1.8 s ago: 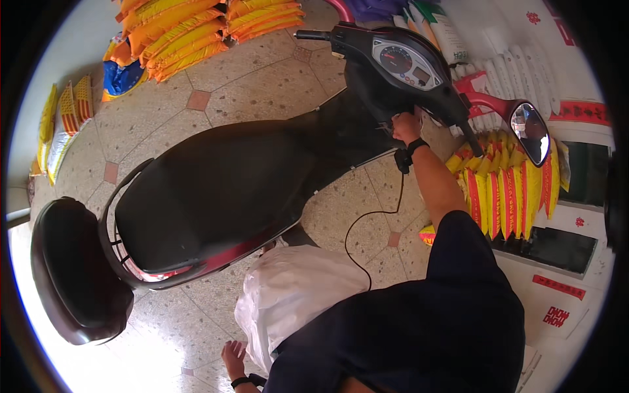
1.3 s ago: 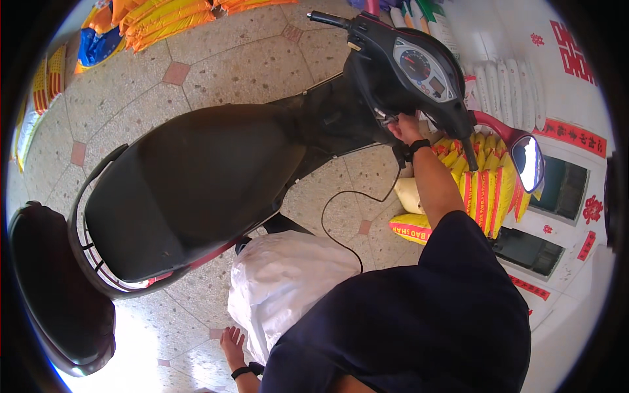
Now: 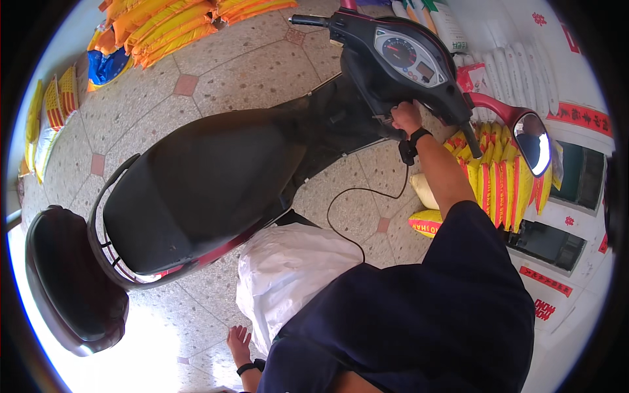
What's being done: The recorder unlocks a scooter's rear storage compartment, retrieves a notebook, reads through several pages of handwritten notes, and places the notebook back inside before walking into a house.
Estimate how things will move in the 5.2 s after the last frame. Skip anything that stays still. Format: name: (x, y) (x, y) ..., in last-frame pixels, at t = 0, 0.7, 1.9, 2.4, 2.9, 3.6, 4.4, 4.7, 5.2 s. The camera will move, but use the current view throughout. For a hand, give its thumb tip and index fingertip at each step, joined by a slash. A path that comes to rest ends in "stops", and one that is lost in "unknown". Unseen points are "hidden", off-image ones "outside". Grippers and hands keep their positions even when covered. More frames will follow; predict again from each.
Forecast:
bunch of keys: (385, 118) (388, 115) (379, 106) (359, 133) (199, 381) outside (70, 360) (64, 338) (64, 320)
left hand: (230, 329)/(234, 326) (222, 234)/(231, 235) (380, 107)/(367, 110) (341, 133)/(344, 117) (190, 384)/(174, 355) (141, 392)/(125, 392) (63, 348)/(64, 346) (51, 325)/(46, 315) (44, 295)/(34, 292)
right hand: (392, 115)/(397, 118) (404, 128)/(419, 118) (383, 131)/(388, 126) (390, 127)/(398, 114) (225, 353)/(222, 346) outside/(131, 389) (71, 354)/(71, 351) (64, 332)/(64, 330) (64, 314)/(66, 309)

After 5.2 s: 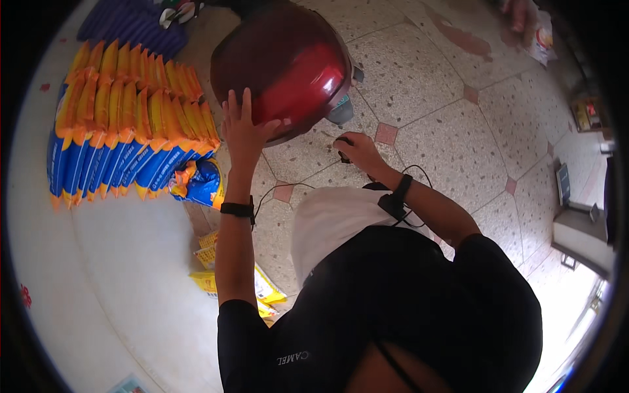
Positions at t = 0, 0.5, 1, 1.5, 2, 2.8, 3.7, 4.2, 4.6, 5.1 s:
bunch of keys: (343, 149) (315, 146) (315, 140) (315, 136) (307, 126) stops
red scooter top box lid: (278, 71) (278, 71) (278, 72) (271, 70) (226, 25) (216, 18) stops
brown-covered notebook: hidden hidden hidden hidden hidden hidden (325, 73) (323, 73) (307, 68) (296, 58)
dark crumpled raincoat: hidden hidden hidden hidden (259, 77) (277, 109) (288, 107) (288, 103) (287, 101) (286, 97)
left hand: (277, 124)/(245, 94) (272, 123)/(243, 92) (274, 121)/(247, 89) (255, 102)/(237, 81) (148, 29)/(148, 29) (252, 73)/(251, 61) (287, 98)/(281, 83) (285, 100)/(279, 82) (283, 101)/(277, 78) (283, 102)/(275, 76)
right hand: (335, 146)/(336, 148) (311, 142)/(313, 146) (310, 138)/(312, 138) (312, 138)/(320, 134) (317, 130)/(327, 116) (296, 89)/(289, 78) (323, 62)/(326, 56) (327, 60)/(335, 57) (318, 61)/(318, 57) (305, 48)/(307, 37)

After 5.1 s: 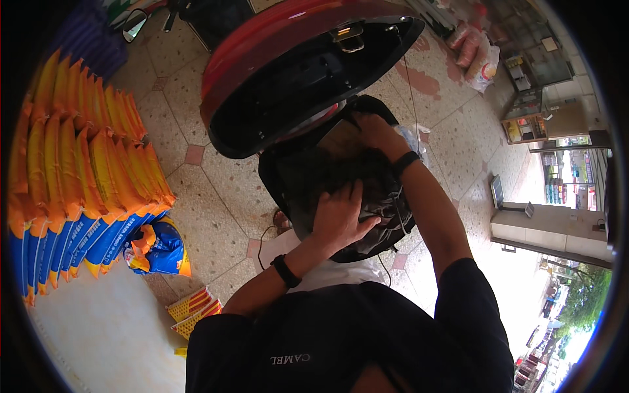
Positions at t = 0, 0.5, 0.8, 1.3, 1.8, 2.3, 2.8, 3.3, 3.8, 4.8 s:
brown-covered notebook: (341, 139) (343, 136) (343, 138) (326, 141) (357, 184) (353, 186) (337, 192) (325, 190) (319, 188) (325, 191)
dark crumpled raincoat: (344, 195) (344, 193) (346, 193) (356, 202) (340, 237) stops
left hand: (376, 220)/(359, 183) (375, 221)/(358, 183) (376, 222)/(360, 184) (350, 185)/(335, 157) (328, 179)/(318, 155) (363, 192)/(331, 157) (307, 183)/(314, 174) (276, 194)/(287, 185) (274, 193)/(280, 180) (294, 203)/(292, 177)
right hand: (356, 130)/(354, 113) (362, 133)/(363, 126) (353, 127)/(350, 124) (389, 119)/(389, 107) (390, 213)/(383, 210) (375, 222)/(371, 216) (377, 218)/(370, 210) (357, 221)/(380, 201) (335, 231)/(353, 199) (359, 224)/(387, 200)

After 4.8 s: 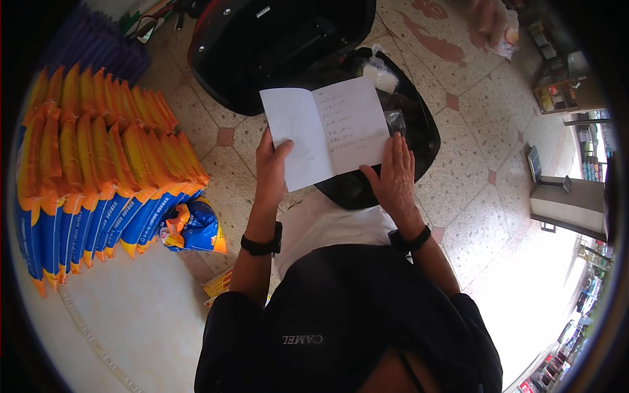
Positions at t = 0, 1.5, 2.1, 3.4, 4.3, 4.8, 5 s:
right hand: (366, 168)/(392, 140) (370, 167)/(393, 141) (362, 166)/(395, 138) (353, 164)/(392, 133) (352, 161)/(384, 133) (349, 155)/(386, 128) (346, 148)/(387, 120)

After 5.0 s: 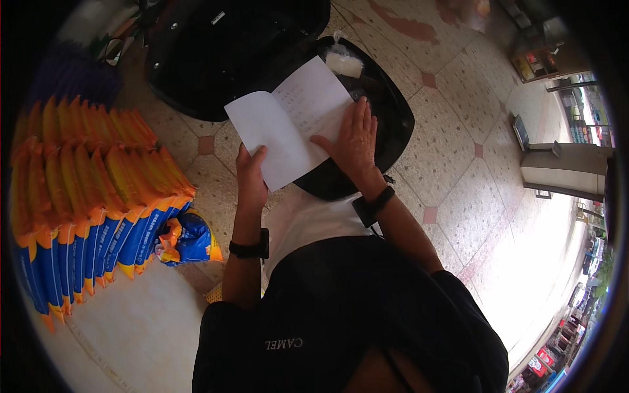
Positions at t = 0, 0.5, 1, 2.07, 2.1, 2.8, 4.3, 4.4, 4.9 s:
left hand: (264, 148)/(262, 133) (267, 151)/(262, 133) (256, 149)/(252, 134) (249, 157)/(235, 132) (249, 157)/(235, 132) (243, 149)/(243, 146) (246, 151)/(235, 131) stops
right hand: (318, 140)/(356, 106) (312, 142)/(331, 106) (304, 179)/(285, 162) (335, 143)/(360, 108) (335, 143)/(360, 108) (333, 143)/(359, 108) (326, 140)/(357, 104) (324, 138)/(356, 102) (322, 136)/(347, 105)

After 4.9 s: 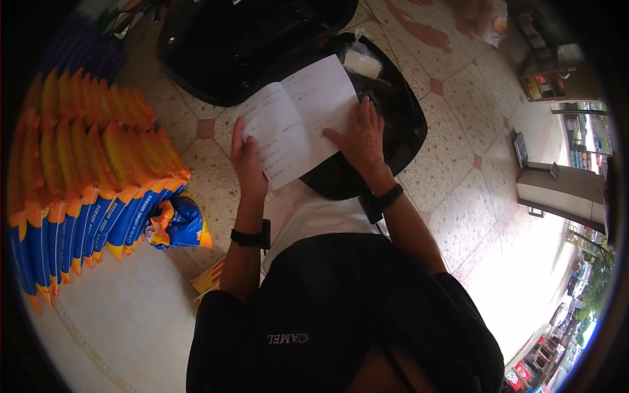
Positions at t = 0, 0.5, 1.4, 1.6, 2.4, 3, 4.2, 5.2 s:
brown-covered notebook: (299, 120) (300, 120) (301, 120) (301, 120) (302, 122) (333, 112) (302, 90) (307, 90)
dark crumpled raincoat: (336, 178) (336, 178) (336, 178) (336, 178) (336, 178) (336, 178) (322, 133) (319, 129)
left hand: (253, 140)/(243, 120) (250, 137)/(247, 118) (255, 133)/(259, 122) (254, 133)/(255, 119) (249, 125)/(249, 108) (298, 99)/(296, 92) (365, 118)/(354, 120) (370, 123)/(364, 121)
right hand: (330, 133)/(359, 105) (353, 110)/(365, 90) (371, 111)/(371, 103) (370, 111)/(373, 106) (362, 115)/(374, 112) (353, 117)/(364, 108) (315, 75)/(309, 71) (327, 87)/(325, 86)

